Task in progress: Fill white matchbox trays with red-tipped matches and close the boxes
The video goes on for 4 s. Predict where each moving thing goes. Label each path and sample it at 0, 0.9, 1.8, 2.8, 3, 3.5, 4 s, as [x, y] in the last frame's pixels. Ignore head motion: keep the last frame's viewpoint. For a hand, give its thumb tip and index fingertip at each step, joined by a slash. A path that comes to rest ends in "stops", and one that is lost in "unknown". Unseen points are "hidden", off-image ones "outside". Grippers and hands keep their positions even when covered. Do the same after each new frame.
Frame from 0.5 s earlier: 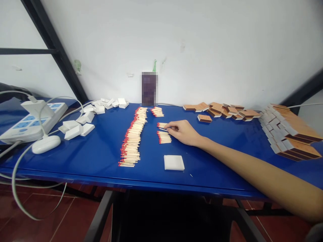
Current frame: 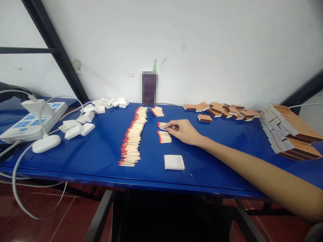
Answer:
right hand: [167, 128]/[165, 131] [165, 128]/[164, 131] [166, 140]/[161, 130] stops

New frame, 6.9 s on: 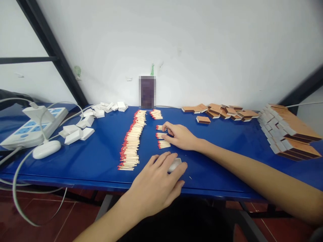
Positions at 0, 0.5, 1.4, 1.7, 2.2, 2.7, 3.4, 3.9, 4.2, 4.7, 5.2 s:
right hand: [162, 135]/[165, 133] [164, 137]/[165, 132] [162, 135]/[165, 132] [161, 134]/[164, 132] [161, 135]/[164, 132] [161, 132]/[164, 132] [161, 132]/[164, 131] [162, 133]/[161, 135] [163, 130]/[161, 133] [165, 130]/[158, 130] [165, 131]/[159, 134]

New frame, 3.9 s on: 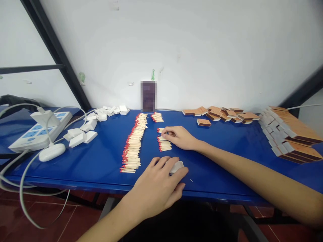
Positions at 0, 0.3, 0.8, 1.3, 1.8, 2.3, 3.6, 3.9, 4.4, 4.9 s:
right hand: [163, 135]/[163, 138] [164, 133]/[162, 136] [166, 133]/[160, 132] [166, 134]/[161, 136] [167, 135]/[161, 134] [166, 135]/[164, 137] [161, 136]/[162, 139] [165, 134]/[164, 135] stops

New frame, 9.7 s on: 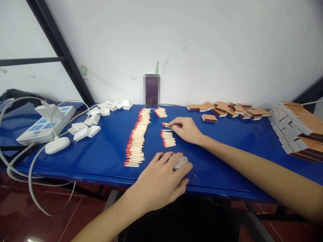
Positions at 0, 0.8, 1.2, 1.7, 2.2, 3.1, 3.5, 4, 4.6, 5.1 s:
right hand: [173, 127]/[167, 128] [168, 127]/[167, 128] [166, 125]/[167, 127] [166, 127]/[166, 129] [168, 125]/[167, 127] [166, 124]/[166, 126] [165, 125]/[166, 127] [166, 127]/[166, 129] [166, 127]/[166, 130] [168, 123]/[167, 125]

